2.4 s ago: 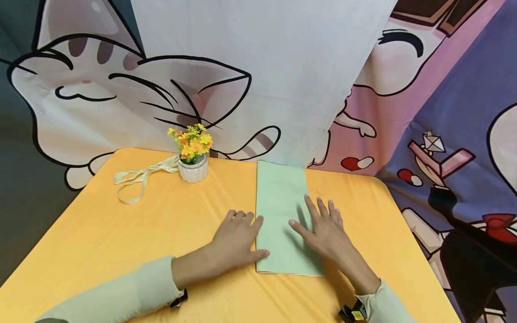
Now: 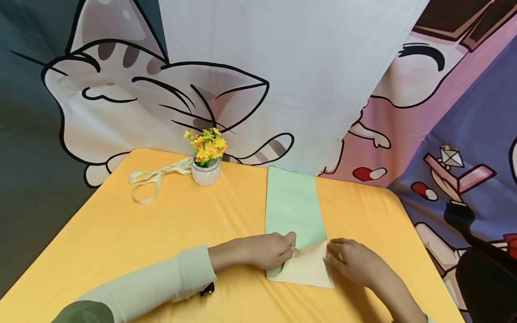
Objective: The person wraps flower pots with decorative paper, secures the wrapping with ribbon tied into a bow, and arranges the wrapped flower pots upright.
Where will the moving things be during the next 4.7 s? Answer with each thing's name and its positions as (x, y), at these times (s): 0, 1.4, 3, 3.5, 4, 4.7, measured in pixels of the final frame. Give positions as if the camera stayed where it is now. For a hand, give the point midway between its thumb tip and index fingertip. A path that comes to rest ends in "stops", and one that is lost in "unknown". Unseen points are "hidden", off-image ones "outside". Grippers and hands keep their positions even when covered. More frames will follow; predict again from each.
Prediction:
green and cream wrapping paper: (295, 226) (295, 226) (264, 220) (264, 221) (269, 223) (269, 223)
left hand: (291, 253) (258, 255) (205, 220) (232, 225) (236, 227) (236, 227)
right hand: (325, 255) (311, 271) (310, 269) (313, 269) (317, 270) (318, 270)

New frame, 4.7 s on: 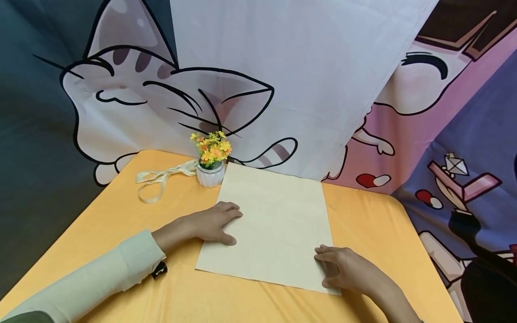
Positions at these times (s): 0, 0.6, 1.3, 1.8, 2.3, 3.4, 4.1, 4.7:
white pot with yellow flowers: (211, 163) (211, 163) (211, 163) (211, 164) (211, 163) (236, 170) (265, 176) (269, 179)
left hand: (238, 229) (239, 229) (226, 200) (206, 173) (208, 171) (230, 176) (253, 186) (258, 188)
right hand: (318, 274) (311, 277) stops

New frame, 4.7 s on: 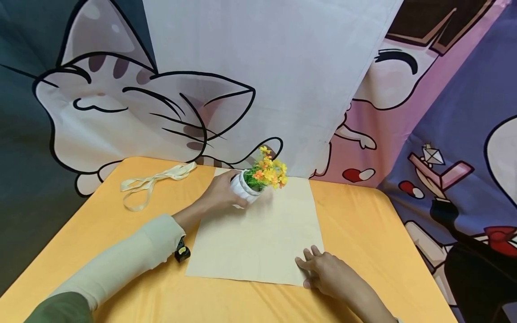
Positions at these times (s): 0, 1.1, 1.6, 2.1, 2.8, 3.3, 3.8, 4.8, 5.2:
white pot with yellow flowers: (255, 179) (292, 200) (303, 206) (307, 211) (307, 210) (307, 209) (302, 208) stops
left hand: (245, 189) (279, 204) (291, 206) (295, 209) (294, 207) (294, 207) (272, 207) (221, 224) (220, 226)

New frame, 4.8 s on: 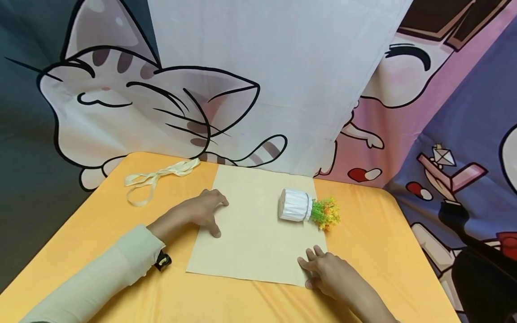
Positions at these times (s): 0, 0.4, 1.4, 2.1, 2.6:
white pot with yellow flowers: (309, 208) (309, 208) (309, 208) (297, 205) (297, 205)
left hand: (223, 221) (223, 224) (222, 224) (222, 223) (224, 206)
right hand: (302, 276) (301, 276) (298, 216) (291, 203) (291, 203)

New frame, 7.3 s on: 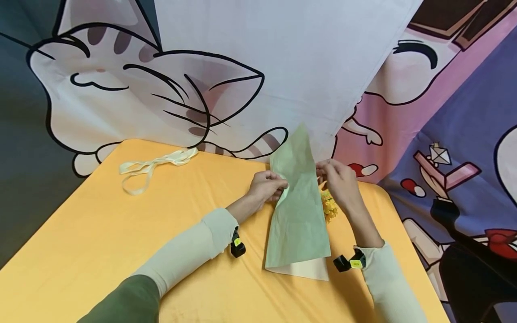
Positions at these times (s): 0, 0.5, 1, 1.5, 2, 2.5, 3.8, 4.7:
white pot with yellow flowers: (327, 204) hidden hidden hidden hidden hidden hidden (297, 177)
green and cream wrapping paper: (300, 206) (307, 208) (306, 211) (306, 215) (300, 218) (300, 219) (299, 188) (295, 192)
right hand: (313, 169) (329, 190) (335, 194) (289, 196) (287, 198) (289, 197) (302, 209) (300, 202)

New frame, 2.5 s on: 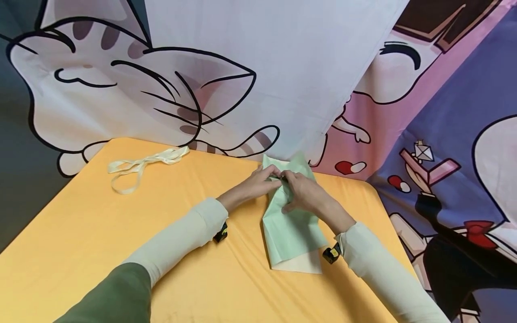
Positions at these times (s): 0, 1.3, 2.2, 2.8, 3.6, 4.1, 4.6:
white pot with yellow flowers: hidden hidden (289, 175) (277, 172) (241, 167) stops
green and cream wrapping paper: (292, 215) (291, 186) (287, 190) (275, 187) (241, 183) stops
left hand: (282, 179) (281, 185) (276, 187) (264, 186) (230, 184) stops
right hand: (281, 194) (294, 206) (292, 200) (280, 195) (248, 190) (241, 182) (233, 183)

